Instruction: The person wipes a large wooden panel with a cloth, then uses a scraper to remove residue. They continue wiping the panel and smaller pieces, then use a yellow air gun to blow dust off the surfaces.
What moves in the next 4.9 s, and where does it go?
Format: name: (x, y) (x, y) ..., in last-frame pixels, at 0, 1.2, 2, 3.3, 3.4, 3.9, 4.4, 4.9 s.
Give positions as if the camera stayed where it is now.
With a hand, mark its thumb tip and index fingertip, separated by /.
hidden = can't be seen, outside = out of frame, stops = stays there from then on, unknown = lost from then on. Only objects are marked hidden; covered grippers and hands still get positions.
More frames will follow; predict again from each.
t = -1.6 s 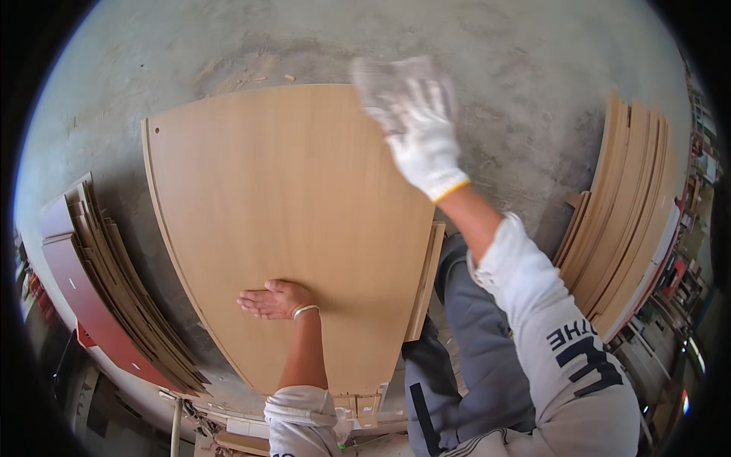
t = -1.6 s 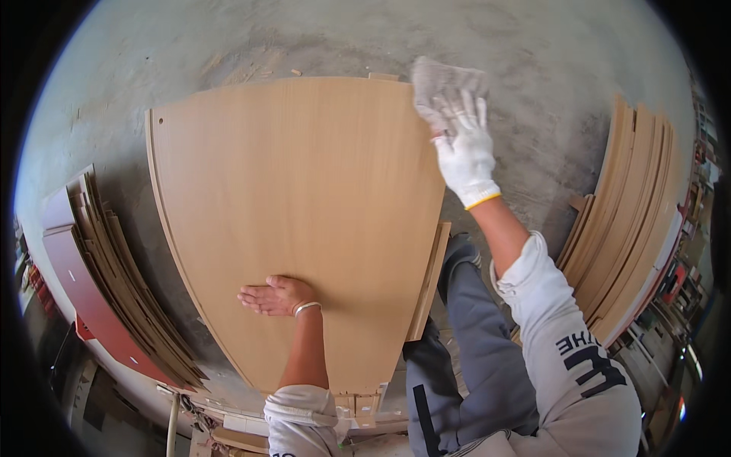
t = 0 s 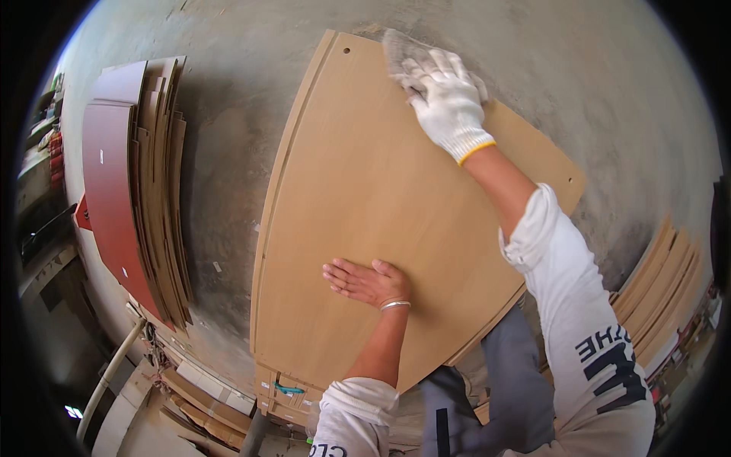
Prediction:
grey cloth rag: (423, 63) (338, 37) (268, 232) (256, 321) (255, 336) (269, 349) (275, 326) (268, 334)
left hand: (372, 257)/(333, 260) (394, 256)/(349, 257) (399, 247)/(357, 247) (329, 344)/(308, 348) (329, 342)/(308, 345) (332, 340)/(314, 343) (330, 343)/(309, 348) (330, 341)/(307, 346)
right hand: (410, 89)/(411, 62) (333, 54)/(334, 42) (277, 259)/(259, 246) (270, 331)/(253, 326) (267, 348)/(255, 343) (290, 359)/(280, 358) (298, 331)/(282, 332) (292, 335)/(278, 340)

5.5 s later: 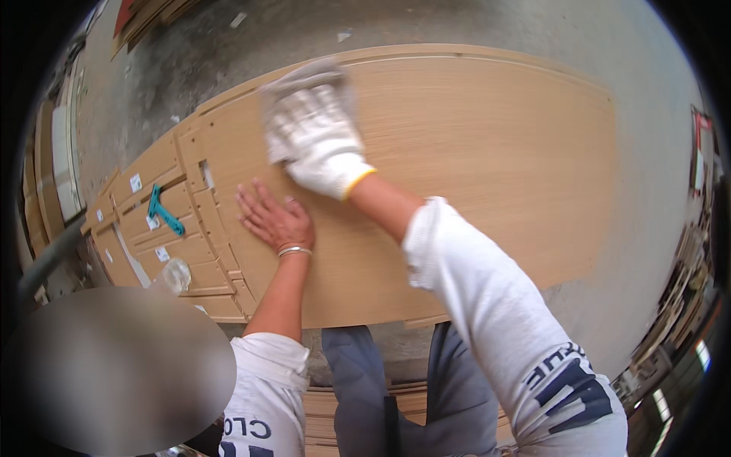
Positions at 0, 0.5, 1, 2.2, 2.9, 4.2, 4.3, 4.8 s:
grey cloth rag: (306, 105) (607, 137) (525, 175) (601, 139) (604, 125) (581, 251) (588, 253) (488, 217)
left hand: (287, 195)/(254, 179) (265, 194)/(237, 179) (486, 108)/(479, 75) (488, 115)/(480, 80) (484, 108)/(476, 76) (472, 94)/(461, 63) (477, 94)/(465, 64) (472, 83)/(458, 55)
right hand: (288, 153)/(279, 115) (577, 138)/(591, 121) (532, 197)/(541, 173) (590, 128)/(604, 128) (596, 120)/(609, 117) (570, 267)/(582, 256) (575, 270)/(586, 261) (506, 262)/(519, 239)

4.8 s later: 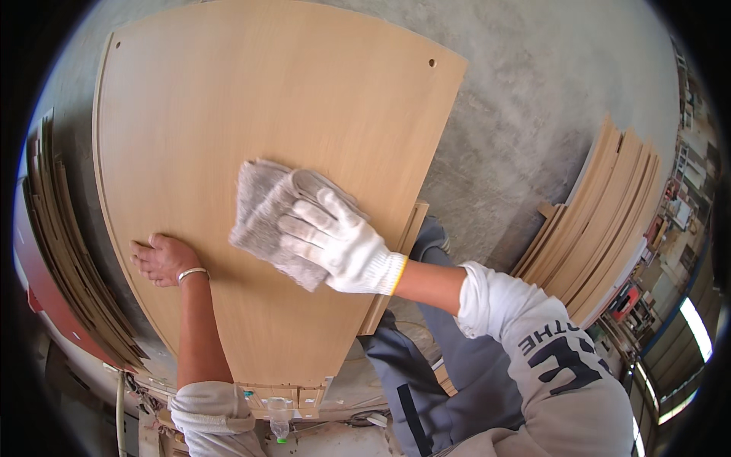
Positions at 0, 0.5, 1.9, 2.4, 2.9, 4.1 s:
grey cloth rag: (288, 219) (316, 22) hidden (290, 329) (276, 356) (276, 356)
teal T-shaped scraper: (248, 394) (248, 394) (248, 394) (248, 394) (248, 394) (369, 211)
left hand: (149, 235)/(132, 244) (147, 238)/(131, 244) (369, 73)/(356, 27) (409, 368)/(386, 365) (260, 383)/(263, 385) (167, 231)/(154, 248)
right hand: (317, 267)/(292, 242) (343, 47)/(327, 23) (375, 295)/(363, 292) (293, 294)/(281, 278) (343, 345)/(313, 334) (395, 269)/(403, 221)

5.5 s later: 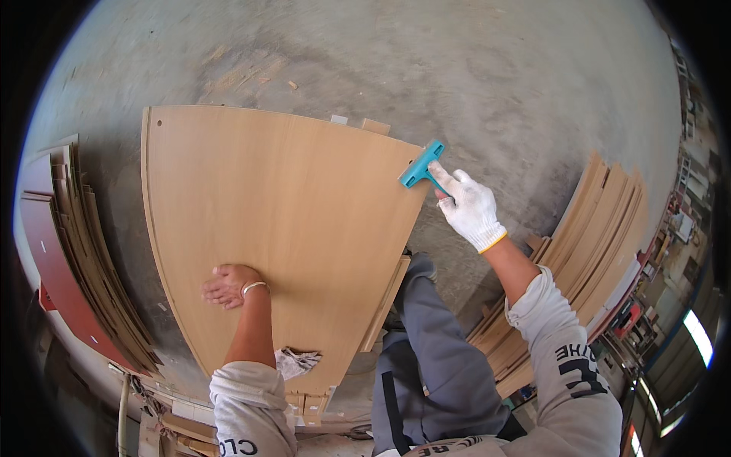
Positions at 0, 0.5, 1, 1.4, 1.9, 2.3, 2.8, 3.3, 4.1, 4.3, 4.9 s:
teal T-shaped scraper: (425, 169) (339, 137) (241, 116) (187, 111) (180, 119) (164, 82) (135, 101) (276, 72) (408, 204) (367, 186) (147, 313)
left hand: (213, 268)/(202, 288) (221, 267)/(207, 287) (230, 267)/(212, 287) stops
right hand: (443, 196)/(432, 164) (356, 170)/(336, 138) (247, 139)/(234, 116) (191, 127)/(185, 110) (190, 134)/(181, 114) (186, 87)/(184, 63) (228, 49)/(238, 29) (394, 84)/(398, 71) (436, 229)/(433, 194) (412, 202)/(404, 166) (213, 172)/(208, 134)

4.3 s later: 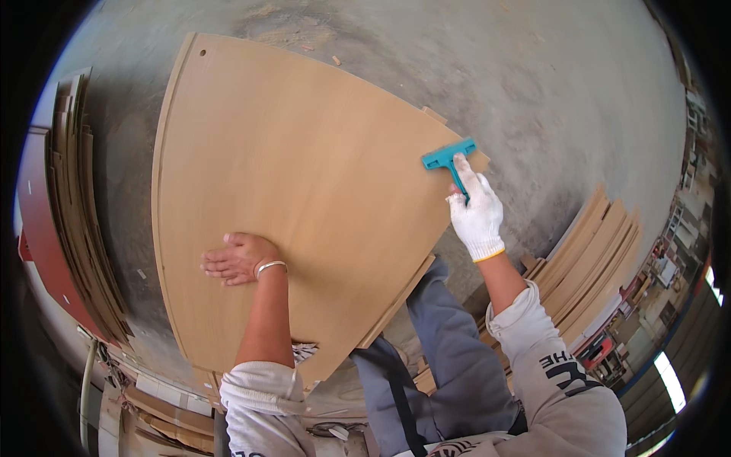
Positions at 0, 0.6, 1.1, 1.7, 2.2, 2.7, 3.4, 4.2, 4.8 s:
grey cloth rag: (303, 351) (303, 351) (286, 329) (280, 314) (283, 315) (292, 310) (297, 306) (332, 218) (335, 238)
teal T-shaped scraper: (450, 160) (202, 136) (255, 389) (230, 387) (308, 384) (229, 367) (225, 371) (220, 386) (220, 386)
left hand: (225, 234)/(203, 256) (247, 213)/(214, 235) (265, 369)/(273, 364) (235, 376)/(238, 375) (320, 372)/(323, 371) (233, 353)/(239, 353) (224, 371)/(229, 374) (347, 302)/(314, 284) (349, 290)/(346, 289)
right hand: (456, 193)/(457, 155) (273, 105)/(276, 62) (312, 364)/(287, 362) (299, 334)/(264, 332) (301, 334)/(265, 334) (300, 340)/(270, 333) (299, 344)/(270, 339) (345, 233)/(322, 235) (357, 266)/(339, 273)

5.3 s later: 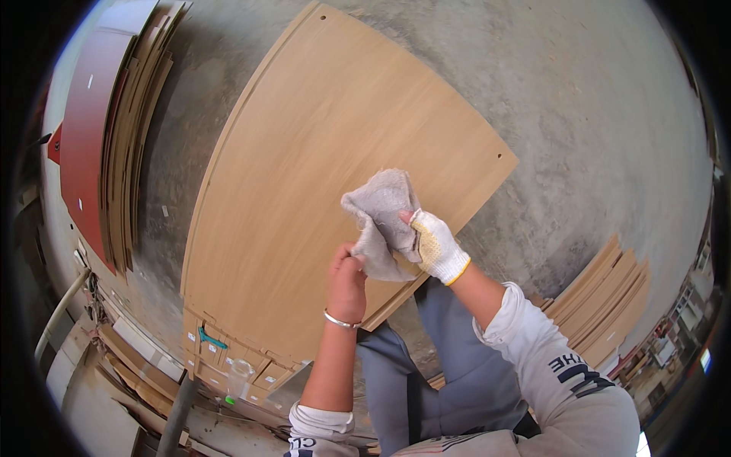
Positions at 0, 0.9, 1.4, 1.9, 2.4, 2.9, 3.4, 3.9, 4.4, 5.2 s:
grey cloth rag: (383, 222) (548, 165) (329, 13) (349, 24) (404, 55) (398, 45) (504, 149) (508, 144) (339, 22) (514, 206)
left hand: (359, 257)/(361, 249) (294, 201)/(270, 186) (306, 208)/(274, 192) (308, 207)/(276, 190) (303, 205)/(270, 190) (300, 202)/(267, 188) (301, 203)/(269, 187) (305, 201)/(271, 186) (299, 202)/(264, 189) (296, 203)/(265, 187)
right hand: (401, 212)/(390, 216) (519, 176)/(524, 169) (325, 37)/(340, 11) (354, 48)/(369, 19) (395, 83)/(416, 53) (384, 64)/(404, 42) (493, 157)/(520, 147) (488, 147)/(518, 136) (339, 37)/(344, 20) (525, 206)/(519, 203)

